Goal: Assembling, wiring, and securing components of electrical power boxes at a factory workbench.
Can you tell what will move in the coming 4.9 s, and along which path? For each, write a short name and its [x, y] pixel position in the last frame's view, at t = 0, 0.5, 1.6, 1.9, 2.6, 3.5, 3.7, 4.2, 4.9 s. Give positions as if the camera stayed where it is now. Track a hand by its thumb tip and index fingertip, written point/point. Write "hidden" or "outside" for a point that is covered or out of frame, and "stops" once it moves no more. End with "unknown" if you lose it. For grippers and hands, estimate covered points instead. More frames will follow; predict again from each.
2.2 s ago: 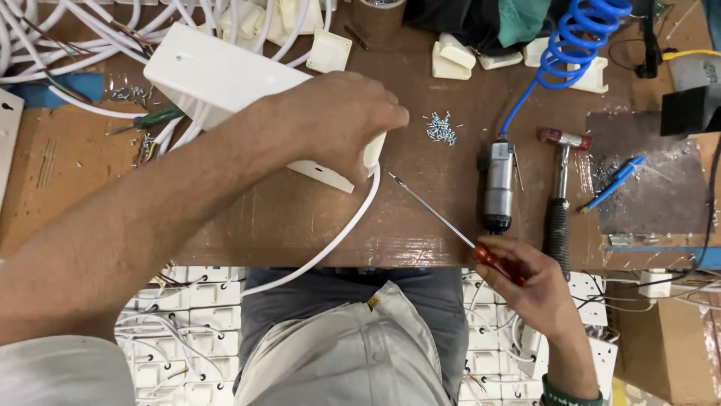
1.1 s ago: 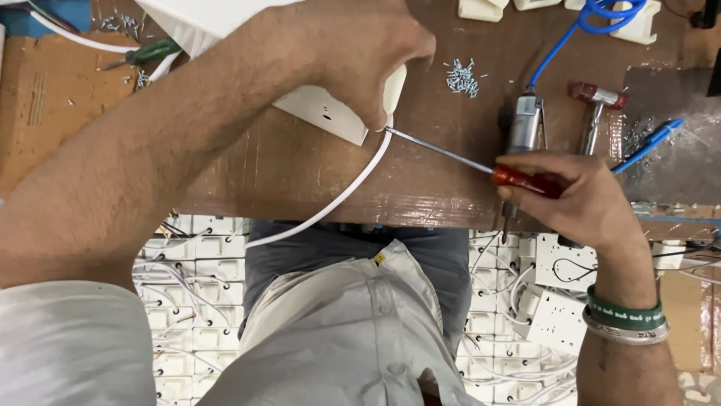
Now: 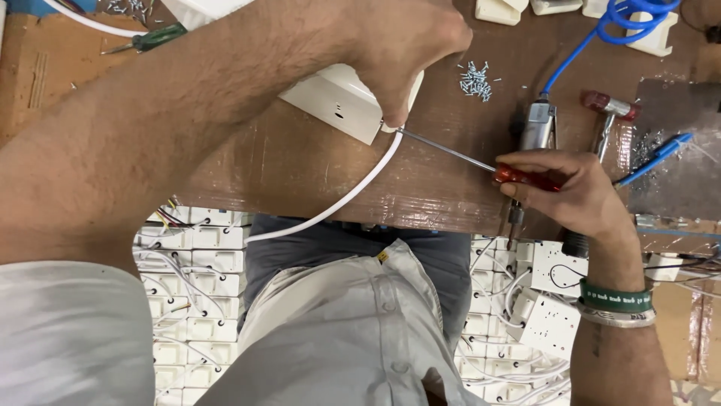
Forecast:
white power box with cable: [279, 36] [279, 39] [308, 24] [321, 14] [319, 15] [314, 12] [311, 10] [310, 15] [287, 22]
red-handled screwdriver: [488, 168] [490, 168] [501, 183] [490, 188] [483, 185] [492, 175] [480, 185] [483, 185] [470, 189]
left hand: [385, 115]/[425, 60] [384, 118]/[419, 68] [406, 137]/[443, 66] [409, 131]/[449, 60] [398, 132]/[434, 37] [411, 127]/[431, 39] [408, 127]/[432, 37] [409, 132]/[430, 42] [391, 132]/[410, 45]
right hand: [511, 193]/[503, 161] [513, 192]/[507, 159] [519, 202]/[526, 184] [508, 206]/[510, 203] [498, 209]/[507, 197] [503, 197]/[522, 178] [503, 201]/[511, 213] [499, 200]/[506, 198] [491, 194]/[489, 201]

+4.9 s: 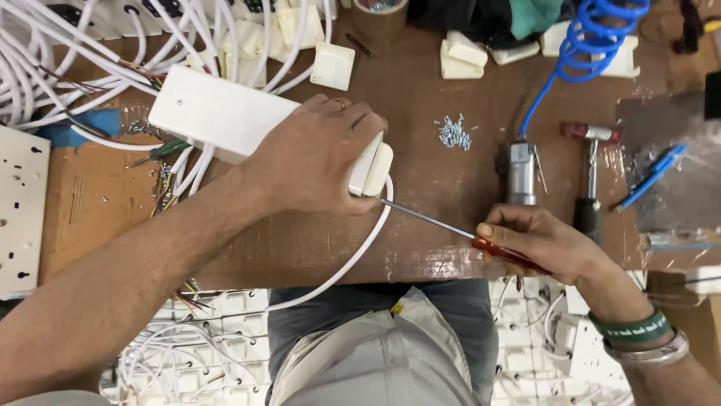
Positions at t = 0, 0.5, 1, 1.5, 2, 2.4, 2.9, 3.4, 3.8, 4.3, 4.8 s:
red-handled screwdriver: [466, 235] [466, 226] [468, 228] [470, 224] [467, 226] [461, 233] [463, 233] [486, 224] [494, 199] [492, 189] [493, 187]
right hand: [487, 237]/[488, 243] [482, 246]/[489, 225] [488, 247]/[499, 225] [486, 244]/[501, 225] [487, 251]/[503, 233] [481, 244]/[483, 251] [477, 248]/[484, 242] [502, 247]/[511, 221] [510, 223]/[521, 197] [508, 210]/[519, 194] [512, 203]/[524, 179]

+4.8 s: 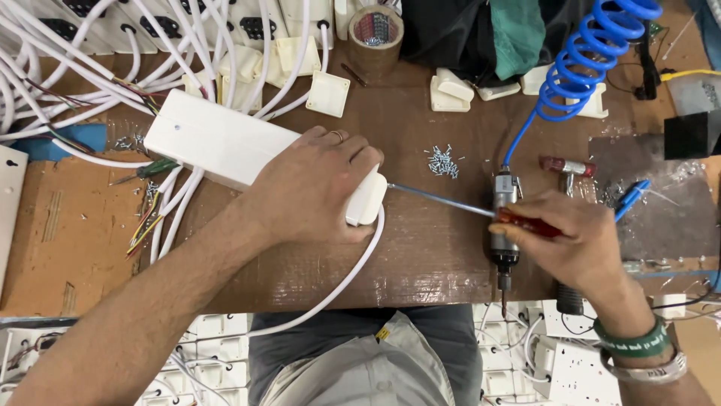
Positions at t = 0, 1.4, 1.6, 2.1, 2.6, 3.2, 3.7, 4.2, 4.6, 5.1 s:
red-handled screwdriver: [484, 212] [476, 235] [478, 238] [473, 276] [446, 272] [448, 270] [451, 279] [446, 268] [444, 270] [444, 278]
left hand: [367, 228]/[367, 159] [353, 241]/[362, 171] [353, 239]/[363, 173] [348, 232]/[382, 181] [352, 239]/[381, 186] [349, 238]/[378, 184] [348, 240]/[379, 186] [346, 238]/[377, 187] [348, 241]/[381, 187] [399, 259]/[414, 254]
right hand: [502, 228]/[512, 205] [487, 256]/[501, 230] [491, 259]/[497, 238] [490, 301]/[491, 268] [456, 292]/[467, 268] [462, 292]/[472, 279] [460, 297]/[479, 283] [459, 284]/[469, 274] [464, 272]/[468, 295] [461, 280]/[465, 286]

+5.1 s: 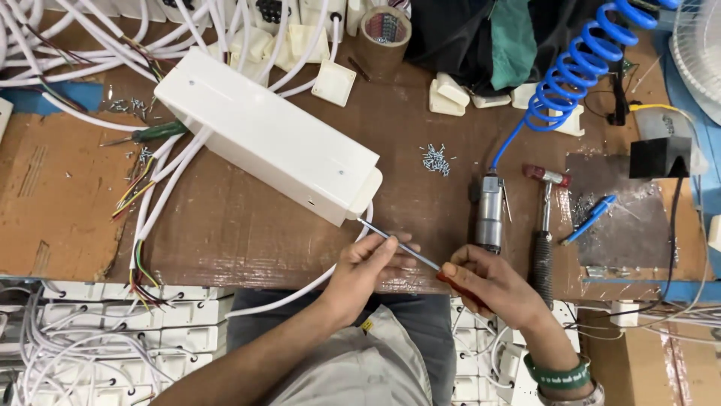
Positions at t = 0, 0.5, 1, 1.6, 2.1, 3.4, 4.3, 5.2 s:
red-handled screwdriver: [433, 266] [436, 266] [436, 262] [435, 272] [433, 271] [461, 236] [462, 232] [461, 229]
left hand: [392, 245]/[405, 242] [367, 241]/[372, 247] [220, 55]/[198, 36] [218, 60]/[200, 38] [213, 65]/[197, 43] [207, 64]/[195, 45] [208, 68]/[196, 47] [211, 75]/[194, 49]
right hand: [449, 268]/[451, 276] [460, 295]/[472, 270] [454, 288]/[466, 264] [467, 279]/[463, 307] [441, 291]/[458, 275] [472, 256]/[486, 237] [467, 250]/[488, 233] [473, 251]/[485, 232]

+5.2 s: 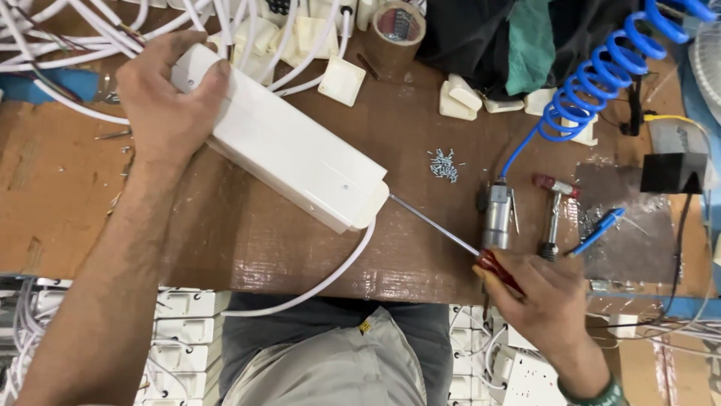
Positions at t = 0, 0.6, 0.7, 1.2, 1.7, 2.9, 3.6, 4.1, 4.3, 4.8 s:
right hand: [482, 272]/[496, 254] [495, 264]/[491, 271] [487, 274]/[488, 249] [489, 264]/[488, 255] [482, 271]/[497, 253] [491, 255]/[485, 269] [484, 266]/[482, 255] [476, 265]/[494, 246] [476, 269]/[495, 251] [487, 270]/[489, 252]

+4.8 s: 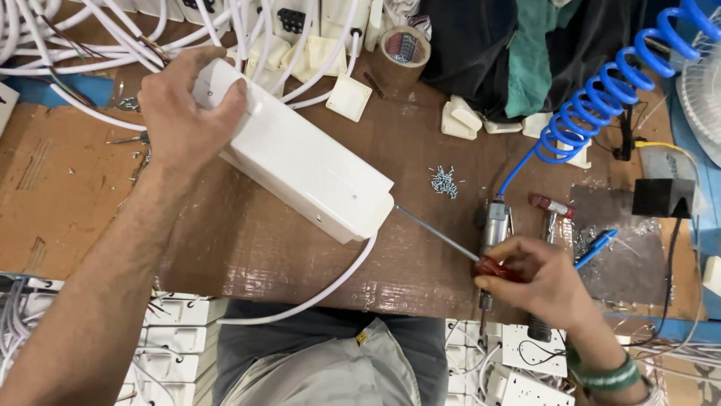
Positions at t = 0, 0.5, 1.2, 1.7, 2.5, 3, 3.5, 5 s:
white power box with cable: [292, 151] [292, 150] [294, 152] [293, 152] [286, 150] [289, 155] [288, 156] [273, 157]
red-handled screwdriver: [472, 256] [472, 253] [474, 254] [477, 258] [469, 265] [471, 263] [471, 265] [458, 297]
left hand: [238, 87]/[219, 55] [239, 90]/[219, 59] [243, 95]/[219, 59] [240, 92]/[218, 60] [238, 90]/[216, 57] [238, 88]/[213, 51] [239, 86]/[212, 49] [348, 255]/[381, 185]
right hand: [488, 280]/[490, 263] [479, 268]/[494, 251] [494, 269]/[490, 270] [487, 276]/[501, 252] [485, 278]/[488, 273] [480, 281]/[484, 261] [489, 261]/[486, 274] [464, 323]/[465, 303]

